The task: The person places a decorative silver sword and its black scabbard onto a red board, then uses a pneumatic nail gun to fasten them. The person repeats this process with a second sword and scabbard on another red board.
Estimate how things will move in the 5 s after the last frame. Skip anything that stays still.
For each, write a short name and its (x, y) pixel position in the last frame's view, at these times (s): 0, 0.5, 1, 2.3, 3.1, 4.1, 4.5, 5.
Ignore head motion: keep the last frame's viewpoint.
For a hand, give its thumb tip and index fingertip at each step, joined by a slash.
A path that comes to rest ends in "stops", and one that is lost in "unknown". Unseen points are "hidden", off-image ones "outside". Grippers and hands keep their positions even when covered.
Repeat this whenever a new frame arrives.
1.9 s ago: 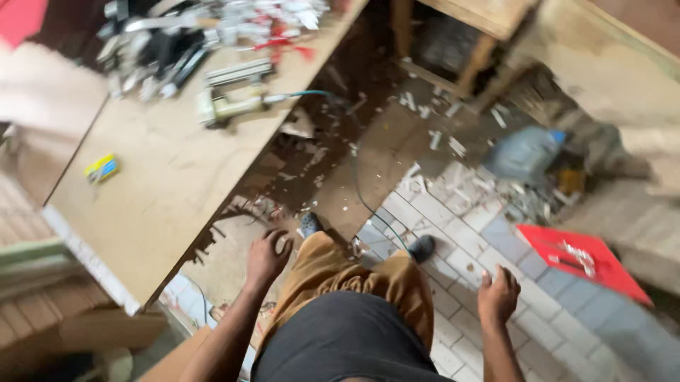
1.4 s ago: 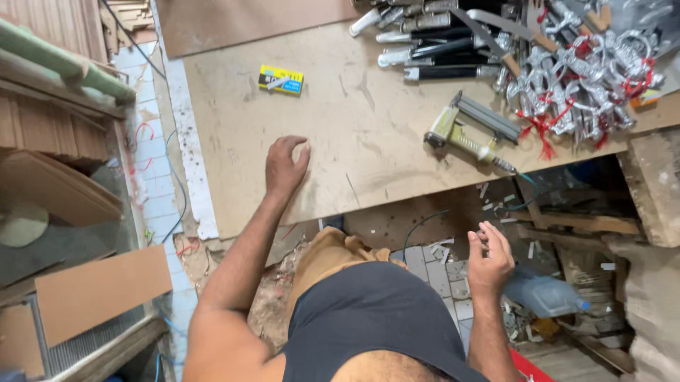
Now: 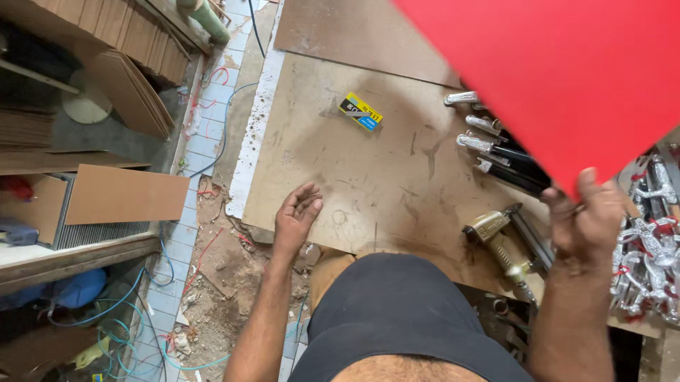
red rectangular board: (552, 64) (340, 172) (338, 174) (363, 169) stops
silver sword with red tassel: hidden hidden hidden hidden (615, 224) (365, 214) (372, 217) (365, 220)
small yellow and blue nail box: (361, 111) (361, 111) (377, 73) (396, 92) stops
left hand: (320, 201)/(313, 183) (298, 206)/(301, 203) (296, 204)/(302, 206) (369, 214)/(371, 178) (432, 254)/(438, 231) (307, 204)/(320, 199) (285, 222)/(299, 218) (281, 240)/(293, 242)
right hand: (592, 174)/(578, 168) (408, 197)/(433, 174) (376, 88)/(377, 71) (638, 233)/(656, 230) (648, 212)/(639, 196) (359, 205)/(351, 200) (371, 210)/(362, 206) (374, 211)/(361, 207)

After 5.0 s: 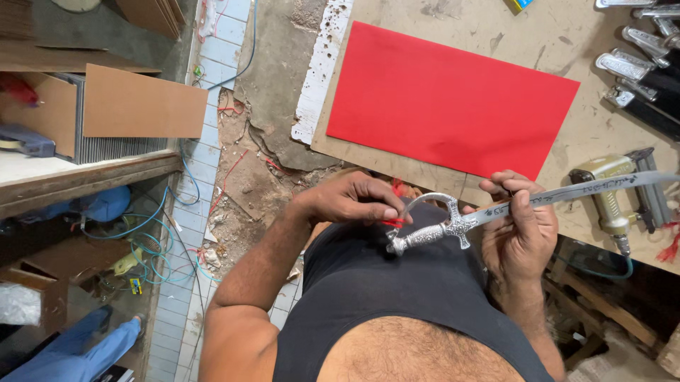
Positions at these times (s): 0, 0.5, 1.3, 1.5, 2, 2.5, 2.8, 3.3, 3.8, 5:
silver sword with red tassel: (515, 207) (516, 205) (524, 208) (531, 208) (559, 219) (582, 232) (603, 230) (498, 120) (481, 101) (474, 98)
left hand: (390, 217)/(402, 218) (390, 212)/(398, 215) (385, 221)/(399, 208) (399, 205)/(407, 194) (410, 211)/(424, 205) (415, 215)/(411, 225) (419, 184)/(414, 187) (378, 75)/(364, 89) (377, 81)/(351, 56) (370, 103)/(368, 88)
right hand: (527, 194)/(505, 186) (536, 191)/(515, 190) (533, 193)/(514, 190) (534, 192)/(516, 189) (555, 196)/(535, 189) (570, 210)/(548, 208) (598, 209)/(574, 203) (554, 133)/(545, 128) (522, 133)/(540, 135) (523, 140)/(529, 135)

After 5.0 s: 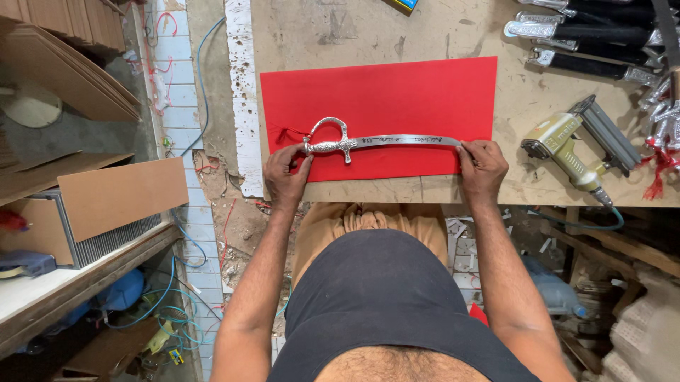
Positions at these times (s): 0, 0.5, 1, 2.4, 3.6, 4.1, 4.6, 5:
silver sword with red tassel: (380, 140) (378, 143) (378, 143) (372, 147) (397, 147) (388, 158) stops
left hand: (311, 159)/(303, 148) (296, 159)/(271, 141) (303, 179)/(282, 162) (347, 182)/(355, 151) (347, 176)/(363, 145) (346, 194)/(359, 151) (352, 187)/(362, 149) (350, 192)/(360, 150)
right hand: (460, 148)/(464, 142) (468, 152)/(491, 136) (473, 163)/(489, 147) (443, 155)/(449, 147) (530, 159)/(556, 131) (472, 176)/(474, 177) (474, 171)/(466, 173) (477, 166)/(469, 168)

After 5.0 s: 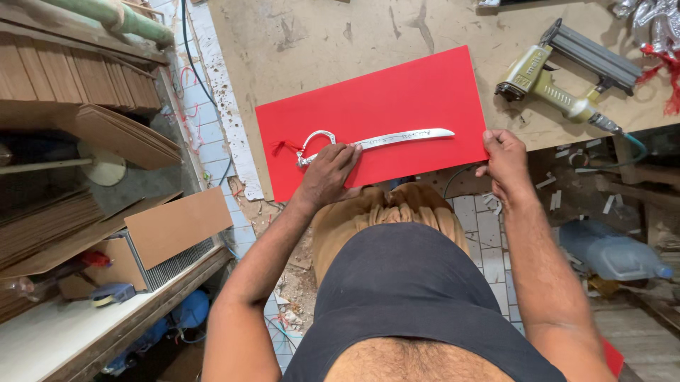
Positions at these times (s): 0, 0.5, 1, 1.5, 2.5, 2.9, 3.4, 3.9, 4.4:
red rectangular board: (372, 123) (386, 112) (430, 107) (446, 108) (443, 109) (445, 109) (441, 108) (410, 141) (363, 136)
silver sword with red tassel: (375, 141) (377, 112) (404, 108) (411, 112) (413, 111) (416, 112) (411, 114) (397, 149) (367, 157)
olive pneumatic nail gun: (563, 76) (558, 101) (413, 179) (383, 174) (381, 178) (379, 179) (382, 178) (451, 213) (560, 279)
left hand: (362, 188)/(358, 146) (341, 158)/(349, 122) (354, 158)/(362, 119) (358, 159)/(370, 120) (360, 160)/(372, 121) (363, 160)/(373, 121) (361, 162)/(370, 123) (370, 198)/(374, 152) (351, 164)/(349, 156)
right hand: (488, 131)/(481, 136) (533, 113)/(546, 75) (417, 176)/(419, 167) (388, 167)/(385, 168) (387, 170)/(383, 171) (384, 171)/(379, 171) (389, 170)/(384, 170) (463, 207)/(460, 204) (586, 285)/(589, 276)

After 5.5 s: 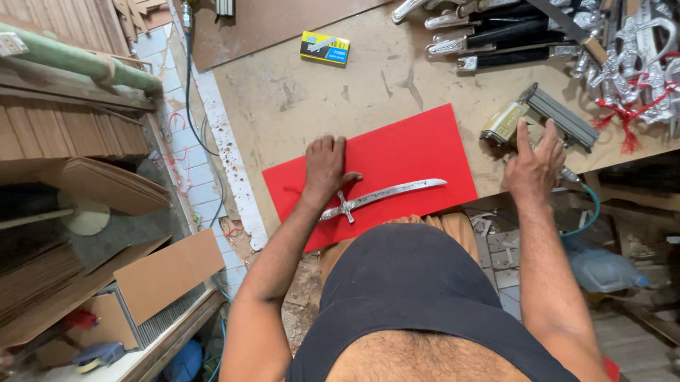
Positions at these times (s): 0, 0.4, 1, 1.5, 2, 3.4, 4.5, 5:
red rectangular board: (370, 176) (351, 176) (316, 191) (332, 195) (338, 174) (338, 174) (338, 174) (343, 165)
silver sword with red tassel: (380, 194) (363, 201) (302, 185) (316, 172) stops
black scabbard with silver ends: (489, 40) (489, 40) (489, 40) (489, 40) (462, 90) (335, 199) (341, 196) (335, 190)
olive pneumatic nail gun: (534, 127) (501, 157) stops
knife with wooden handle: (571, 27) (571, 27) (541, 71) (527, 92) (506, 96) stops
left hand: (362, 178)/(343, 138) (312, 180)/(307, 180) (335, 220)/(337, 217) (339, 237)/(348, 235) (342, 229)/(342, 224) (315, 219)/(302, 206) (315, 219)/(305, 206) (313, 226)/(272, 211)
right hand: (517, 157)/(522, 124) (533, 117)/(546, 100) (540, 77)/(531, 64) (551, 105)/(547, 99) (427, 93)/(422, 84) (392, 183)/(394, 174) (394, 181)/(395, 174) (426, 170)/(436, 146)

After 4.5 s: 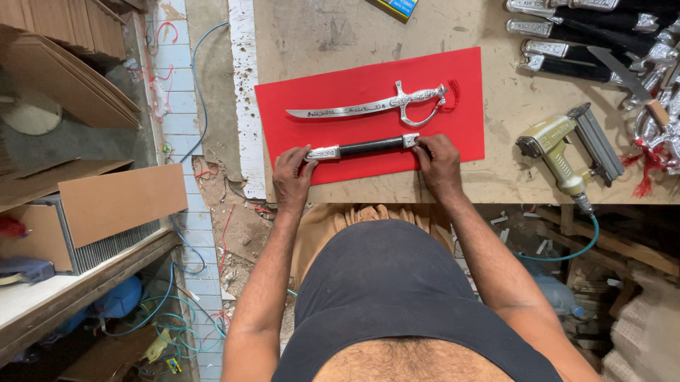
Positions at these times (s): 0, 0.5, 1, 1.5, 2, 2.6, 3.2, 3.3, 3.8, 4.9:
red rectangular board: (372, 117) (375, 112) (366, 105) (363, 109) (360, 121) (360, 121) (386, 113) (401, 112) (453, 103) (498, 111)
silver sword with red tassel: (368, 107) (368, 107) (368, 107) (368, 107) (368, 107) (368, 107) (390, 94) (412, 90) (491, 91) (539, 115)
black scabbard with silver ends: (363, 147) (358, 139) (358, 139) (358, 139) (350, 147) (355, 146) (383, 130) (398, 124) (467, 110) (513, 132)
olive pneumatic nail gun: (568, 151) (568, 151) (568, 151) (568, 151) (568, 151) (568, 151) (568, 151) (621, 119) (638, 189) (488, 180)
left hand: (316, 164)/(309, 147) (311, 171)/(271, 142) (304, 166)/(270, 140) (306, 176)/(274, 153) (311, 167)/(305, 150) (343, 167)/(353, 143) (361, 175)/(360, 132) (361, 166)/(368, 120) (379, 146)/(400, 104) (404, 155)/(429, 118)
right hand: (415, 148)/(418, 141) (450, 146)/(472, 122) (447, 149)/(463, 126) (447, 147)/(462, 126) (405, 148)/(410, 142) (405, 147)/(411, 139) (529, 146)/(568, 101) (531, 141)/(569, 97) (519, 188)/(529, 177) (444, 169)/(439, 165)

